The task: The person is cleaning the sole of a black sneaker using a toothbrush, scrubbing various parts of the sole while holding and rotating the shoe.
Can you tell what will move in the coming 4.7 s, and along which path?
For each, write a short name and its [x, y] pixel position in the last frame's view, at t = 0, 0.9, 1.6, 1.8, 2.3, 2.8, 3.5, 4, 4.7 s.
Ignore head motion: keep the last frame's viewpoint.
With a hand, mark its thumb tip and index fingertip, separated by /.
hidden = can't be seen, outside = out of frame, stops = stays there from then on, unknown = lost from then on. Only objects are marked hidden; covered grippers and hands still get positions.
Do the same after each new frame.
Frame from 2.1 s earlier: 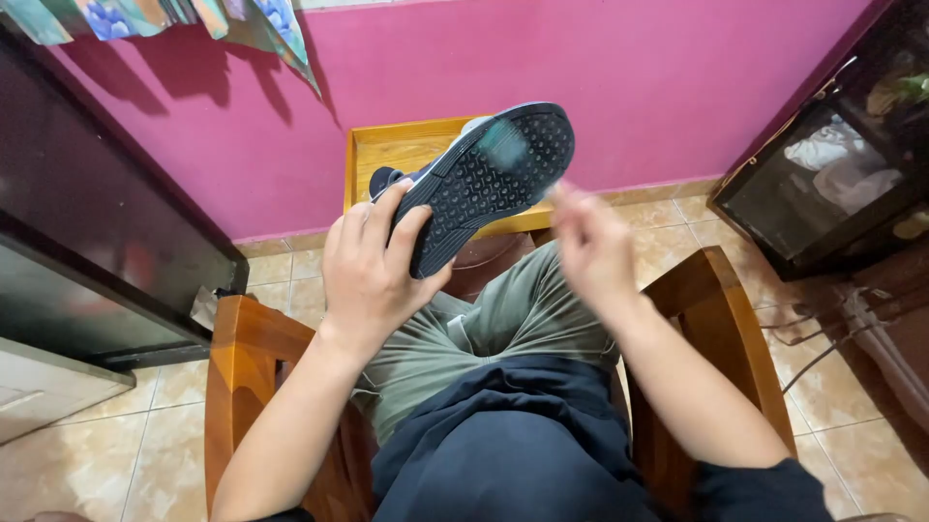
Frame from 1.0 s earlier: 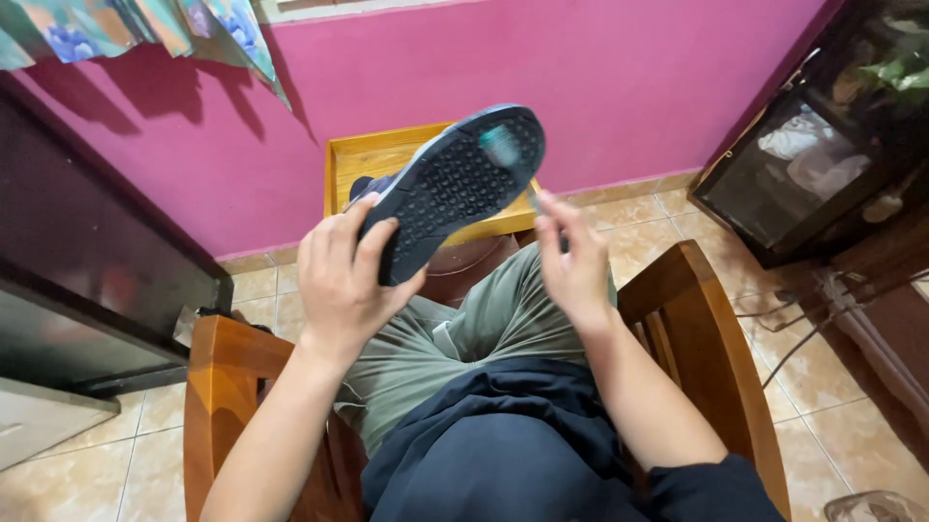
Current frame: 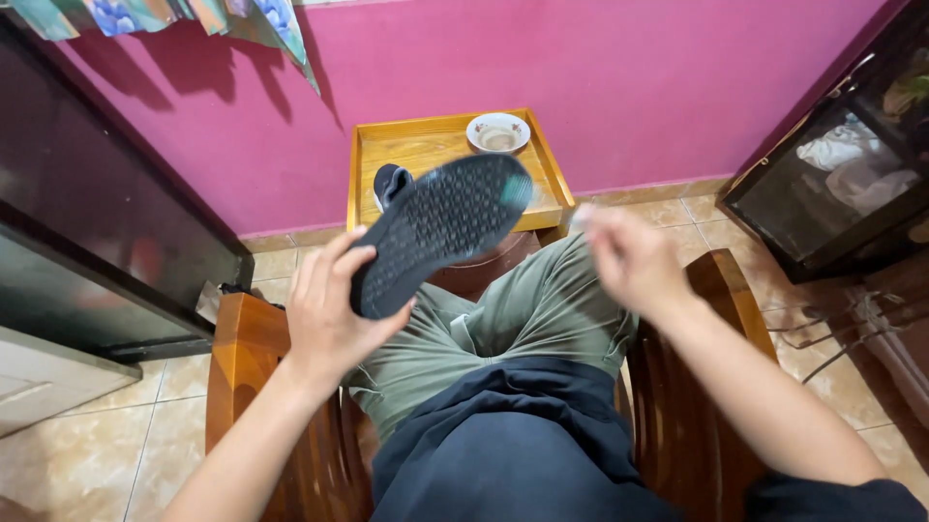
black sneaker: [440, 225] [438, 265] [437, 259] [435, 257] [431, 260] [429, 258] [426, 258] [425, 251] [428, 244]
teal toothbrush: [552, 206] [548, 256] [561, 231] [566, 225] [521, 246] [506, 264] [506, 265] [529, 226] [513, 241]
left hand: [411, 292]/[376, 250] [412, 323]/[382, 284] [411, 325]/[375, 278] [411, 326]/[372, 278] [408, 328]/[374, 277] [409, 328]/[375, 275] [408, 326]/[374, 275] [403, 314]/[370, 270] [406, 307]/[372, 268]
right hand: [585, 231]/[575, 221] [578, 266]/[567, 258] [581, 258]/[572, 239] [591, 251]/[581, 234] [555, 266]/[542, 254] [547, 281]/[533, 271] [542, 279]/[528, 266] [557, 252]/[545, 234] [538, 269]/[531, 255]

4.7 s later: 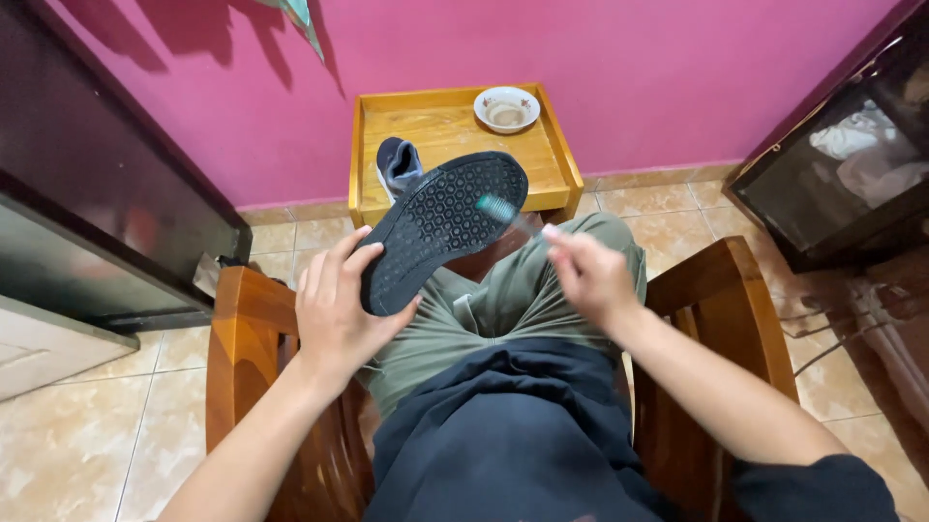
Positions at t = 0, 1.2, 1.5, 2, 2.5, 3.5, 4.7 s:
black sneaker: [440, 223] [447, 231] [451, 236] [464, 203] [498, 152] [497, 169] [542, 186]
teal toothbrush: [525, 223] [522, 241] [523, 227] [516, 195] [535, 159] [507, 192] [679, 204]
left hand: [414, 288]/[381, 246] [417, 296]/[404, 258] [423, 294]/[415, 254] [428, 258]/[419, 215] [461, 210]/[449, 177] [470, 226]/[452, 196] [546, 301]/[529, 274]
right hand: [550, 253]/[543, 238] [544, 269]/[535, 257] [549, 259]/[542, 240] [537, 227]/[532, 210] [548, 199]/[546, 181] [519, 229]/[518, 207] [600, 211]/[622, 225]

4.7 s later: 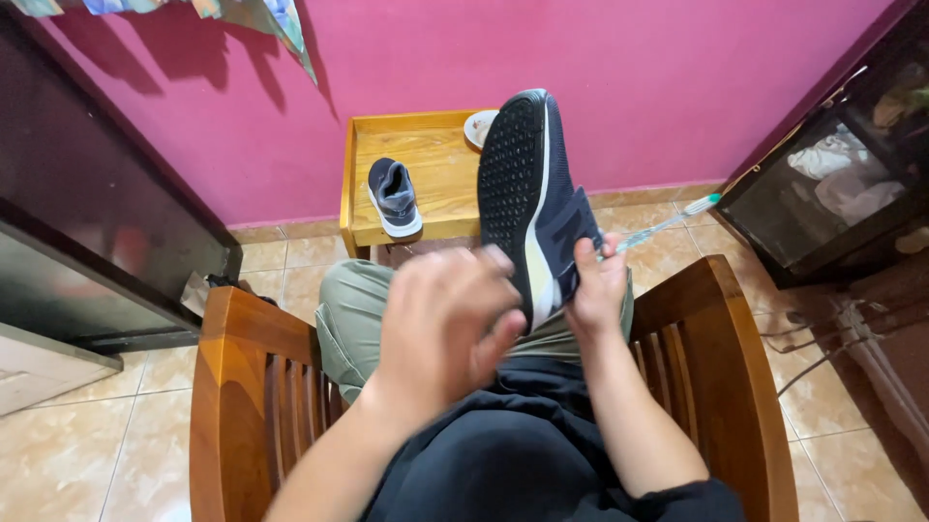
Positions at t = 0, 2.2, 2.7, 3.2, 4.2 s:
black sneaker: [530, 207] [481, 227] [473, 225] [465, 225] [455, 229]
teal toothbrush: [660, 226] [588, 224] [569, 225] [565, 221] [558, 218]
right hand: [585, 233]/[607, 245] [549, 234]/[547, 254] [536, 223]/[521, 241] [530, 233]/[522, 249] [515, 235]/[520, 248]

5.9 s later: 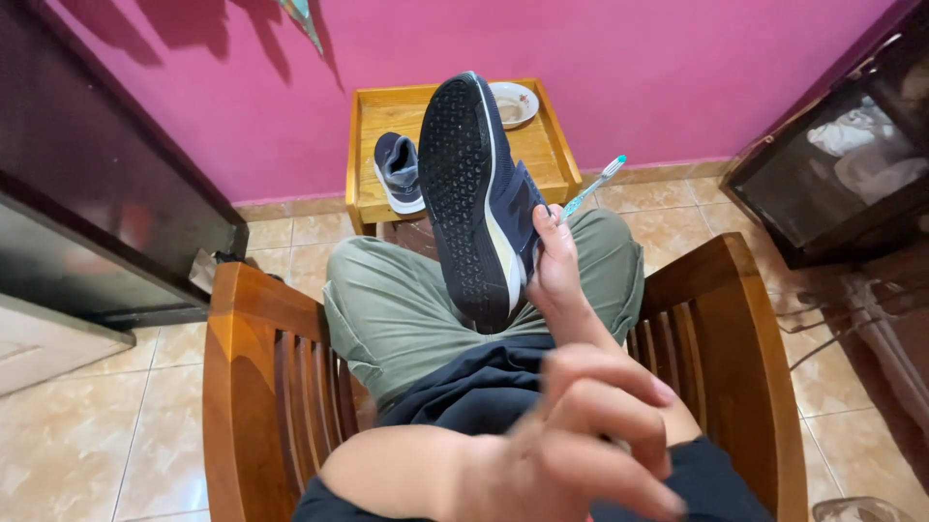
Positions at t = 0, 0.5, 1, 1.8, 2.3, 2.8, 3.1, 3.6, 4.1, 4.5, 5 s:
black sneaker: [475, 203] [482, 193] [505, 167] [556, 157] [546, 179] [485, 161] [471, 138] [474, 227] [472, 231] [474, 246] [480, 259]
teal toothbrush: [588, 191] [603, 185] [609, 174] [634, 168] [666, 196] [603, 187] [577, 151] [507, 267] [550, 214] [515, 260] [547, 227]
right hand: [539, 210]/[547, 224] [552, 199]/[556, 221] [577, 173]/[546, 171] [610, 177]/[585, 167] [613, 196]/[588, 184] [571, 209]/[547, 216] [592, 187]/[589, 206] [536, 290]/[548, 292] [561, 252]/[564, 255] [536, 288]/[545, 287] [562, 253]/[568, 254]

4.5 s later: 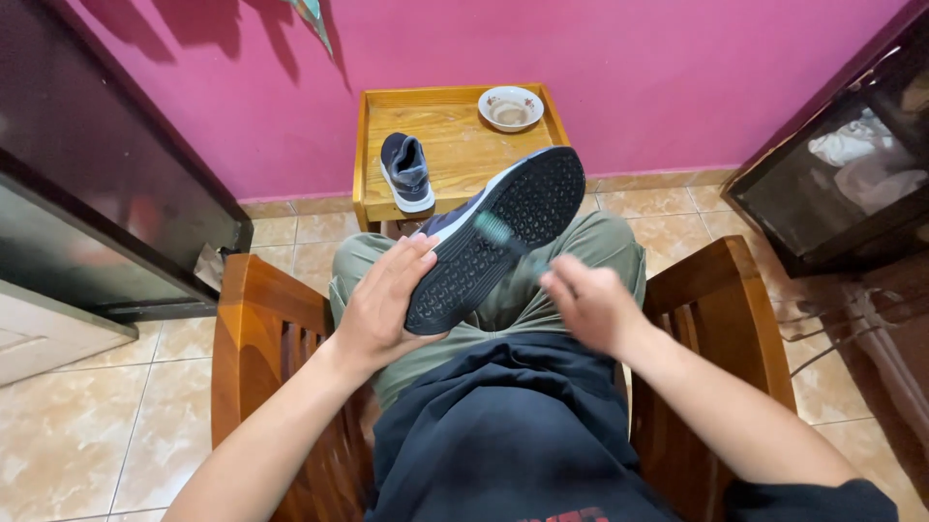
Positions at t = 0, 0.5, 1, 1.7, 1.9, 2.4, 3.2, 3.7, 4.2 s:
black sneaker: [486, 236] [492, 250] [496, 250] [490, 237] [488, 238] [494, 243] [486, 237] [477, 221] [472, 211]
teal toothbrush: [523, 255] [556, 223] [524, 263] [511, 271] [541, 231] [520, 259] [548, 226] [512, 272] [525, 257]
left hand: [459, 317]/[435, 252] [469, 331]/[448, 254] [472, 325]/[447, 247] [467, 309]/[430, 233] [462, 308]/[425, 231] [470, 320]/[425, 233] [464, 309]/[419, 227] [455, 302]/[397, 224] [454, 301]/[391, 230]
right hand: [543, 283]/[551, 283] [569, 249]/[575, 251] [559, 271]/[571, 275] [539, 297]/[551, 298] [563, 263]/[572, 264] [548, 282]/[560, 284] [562, 259]/[570, 265] [539, 293]/[549, 298] [539, 286]/[543, 284]

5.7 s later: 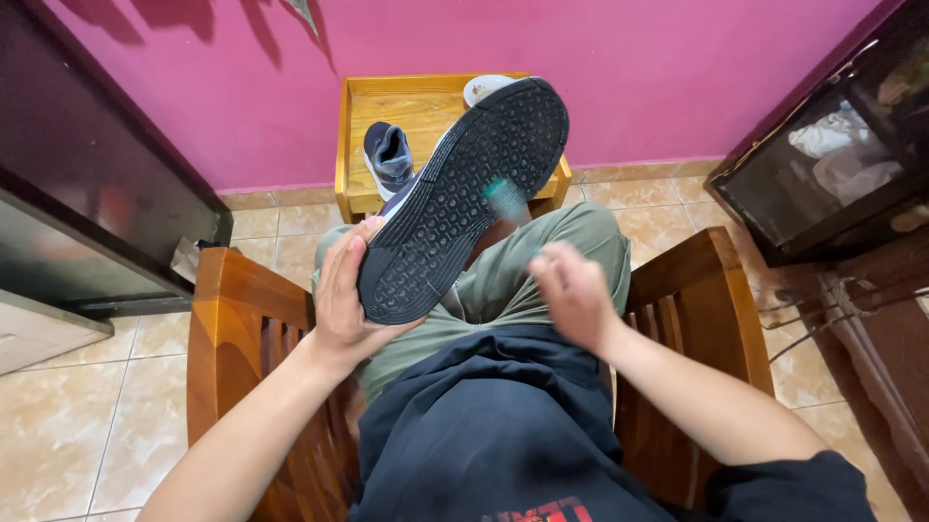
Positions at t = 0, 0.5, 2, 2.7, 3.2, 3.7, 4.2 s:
black sneaker: [456, 196] [465, 205] [463, 208] [474, 227] [460, 210] [451, 198] [444, 199]
teal toothbrush: [525, 232] [571, 221] [483, 285] [485, 275] [503, 258] [487, 280] [473, 291]
left hand: [433, 294]/[357, 233] [431, 311]/[364, 248] [447, 298]/[395, 229] [455, 307]/[416, 234] [445, 297]/[377, 219] [436, 284]/[355, 214] [433, 280]/[354, 210]
right hand: [538, 265]/[537, 267] [584, 232]/[583, 220] [498, 297]/[505, 304] [503, 291]/[505, 291] [516, 282]/[519, 292] [506, 292]/[512, 296] [493, 310]/[493, 304]

